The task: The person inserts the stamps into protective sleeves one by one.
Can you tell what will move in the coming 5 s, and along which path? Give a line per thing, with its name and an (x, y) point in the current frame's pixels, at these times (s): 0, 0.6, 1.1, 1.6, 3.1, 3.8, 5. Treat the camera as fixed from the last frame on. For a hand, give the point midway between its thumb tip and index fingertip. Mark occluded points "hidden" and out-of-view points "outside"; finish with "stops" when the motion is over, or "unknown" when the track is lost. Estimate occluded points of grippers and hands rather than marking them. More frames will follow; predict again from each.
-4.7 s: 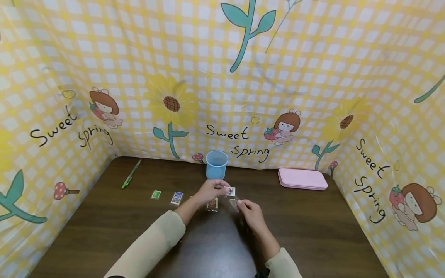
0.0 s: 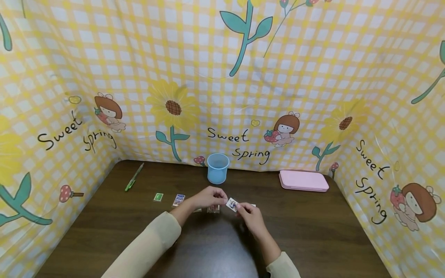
white stamp with teal picture: (254, 205) (254, 205) (254, 205) (254, 205) hidden (252, 211) (251, 189)
clear plastic sleeve: hidden hidden hidden hidden hidden (259, 212) (253, 201)
left hand: (219, 201) (220, 201) (221, 204) (225, 199) (241, 202) (244, 207) (241, 189)
right hand: (228, 206) (229, 207) (227, 208) (230, 206) (241, 214) (253, 207) (249, 198)

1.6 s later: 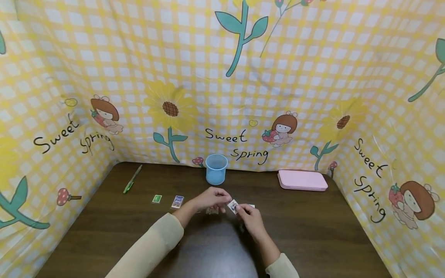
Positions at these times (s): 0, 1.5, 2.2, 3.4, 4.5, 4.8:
white stamp with teal picture: (252, 206) hidden (251, 211) (249, 189) (247, 192) (246, 192)
clear plastic sleeve: hidden hidden (258, 212) (252, 202) stops
left hand: (223, 200) (239, 202) (242, 208) (240, 189) (238, 192) (237, 192)
right hand: (229, 207) (240, 215) (252, 207) (248, 199) stops

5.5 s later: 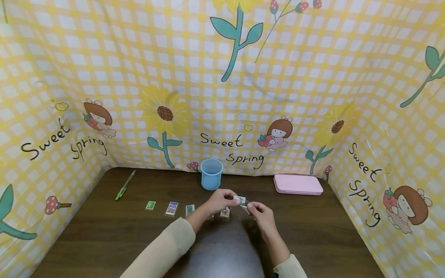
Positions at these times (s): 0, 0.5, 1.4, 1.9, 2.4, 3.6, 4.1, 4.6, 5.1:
white stamp with teal picture: (240, 200) (239, 202) (239, 205) (236, 205) (236, 205) (235, 207) stops
left hand: (231, 200) (231, 202) (229, 205) (229, 206) (228, 206) (227, 209) stops

